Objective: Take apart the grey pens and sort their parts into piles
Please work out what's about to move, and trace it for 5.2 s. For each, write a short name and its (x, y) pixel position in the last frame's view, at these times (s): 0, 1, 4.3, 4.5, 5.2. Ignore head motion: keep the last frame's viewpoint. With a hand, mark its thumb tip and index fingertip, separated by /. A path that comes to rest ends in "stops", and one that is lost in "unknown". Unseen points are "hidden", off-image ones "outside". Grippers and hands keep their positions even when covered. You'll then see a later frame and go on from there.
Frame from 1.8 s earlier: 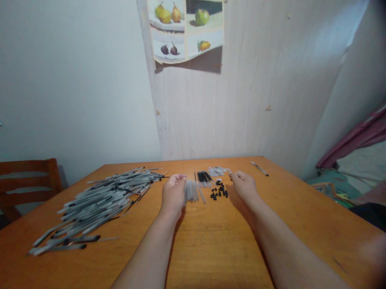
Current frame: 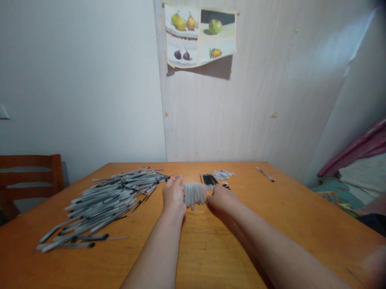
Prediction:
translucent grey pen barrel: (209, 196) (205, 188) (184, 177) (189, 179) (206, 186)
black ink refill: (201, 181) (201, 181) (201, 175) (204, 173) (215, 191)
left hand: (184, 175)/(182, 178) (193, 180)/(193, 180) (190, 177)/(191, 176) (197, 179)/(198, 182) (216, 183)/(213, 193)
right hand: (209, 199)/(214, 198) (210, 192)/(214, 197) (199, 172)/(202, 174) (204, 171)/(207, 175) (218, 192)/(222, 198)

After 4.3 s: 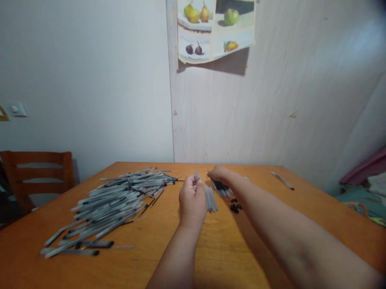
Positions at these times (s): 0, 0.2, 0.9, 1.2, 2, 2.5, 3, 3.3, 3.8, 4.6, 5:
translucent grey pen barrel: (196, 181) (202, 184) (219, 194) (224, 205) (229, 198) (239, 208) (241, 209) (243, 211) (237, 221) (233, 219) (232, 215)
black ink refill: (212, 179) (217, 177) (230, 200) (227, 198) (269, 179) (272, 184) (266, 188) (260, 191) (240, 216) (233, 219) (232, 215)
left hand: (202, 181)/(202, 180) (210, 184)/(211, 188) (234, 191)/(229, 201) (223, 185)/(220, 191) (238, 198)/(234, 195) (250, 211)/(250, 209) (252, 214)/(252, 211) (254, 215)/(253, 212) (248, 208)/(248, 214) (244, 202)/(241, 212) (244, 203)/(241, 206)
right hand: (210, 175)/(213, 178) (216, 175)/(219, 179) (235, 201)/(239, 208) (240, 209)/(232, 195) (293, 180)/(282, 176) (296, 172)/(284, 169) (285, 175)/(273, 171) (273, 179)/(268, 172) (250, 192)/(246, 194) (244, 200)/(233, 193) (244, 199)/(233, 189)

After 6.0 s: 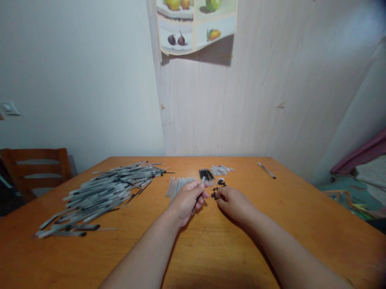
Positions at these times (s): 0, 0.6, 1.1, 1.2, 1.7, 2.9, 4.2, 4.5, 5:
translucent grey pen barrel: (198, 196) (199, 197) (207, 202) (208, 202) (208, 202) stops
black ink refill: (198, 197) (199, 199) (206, 203) (207, 203) hidden hidden hidden hidden hidden
small black pen tip: (217, 197) (217, 200) (221, 182) (222, 182) (222, 186) (221, 188) (221, 193) stops
small black pen tip: hidden hidden hidden hidden hidden (229, 208) (237, 210) stops
left hand: (206, 186)/(208, 188) (207, 187)/(210, 188) (217, 194)/(220, 197) (218, 195)/(220, 199) (219, 195)/(222, 200) (221, 198)/(222, 203) (222, 203)/(224, 207) stops
right hand: (222, 200)/(219, 202) (221, 203)/(220, 206) (226, 185)/(223, 182) (226, 185)/(223, 182) (224, 187)/(222, 184) (224, 190)/(220, 187) (221, 190)/(227, 198) (222, 185)/(228, 198) (222, 189)/(226, 197)

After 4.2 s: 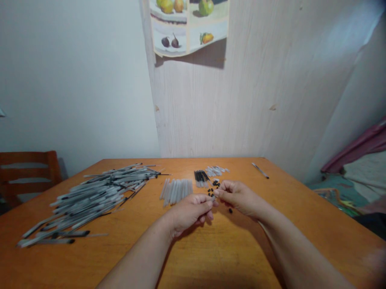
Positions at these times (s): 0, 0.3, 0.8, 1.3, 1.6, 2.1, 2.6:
right hand: (214, 192)/(221, 199) (215, 186)/(222, 200) (216, 191)/(220, 198) (212, 189)/(222, 202) (218, 183)/(222, 199) (214, 189)/(220, 200) (218, 183)/(223, 199)

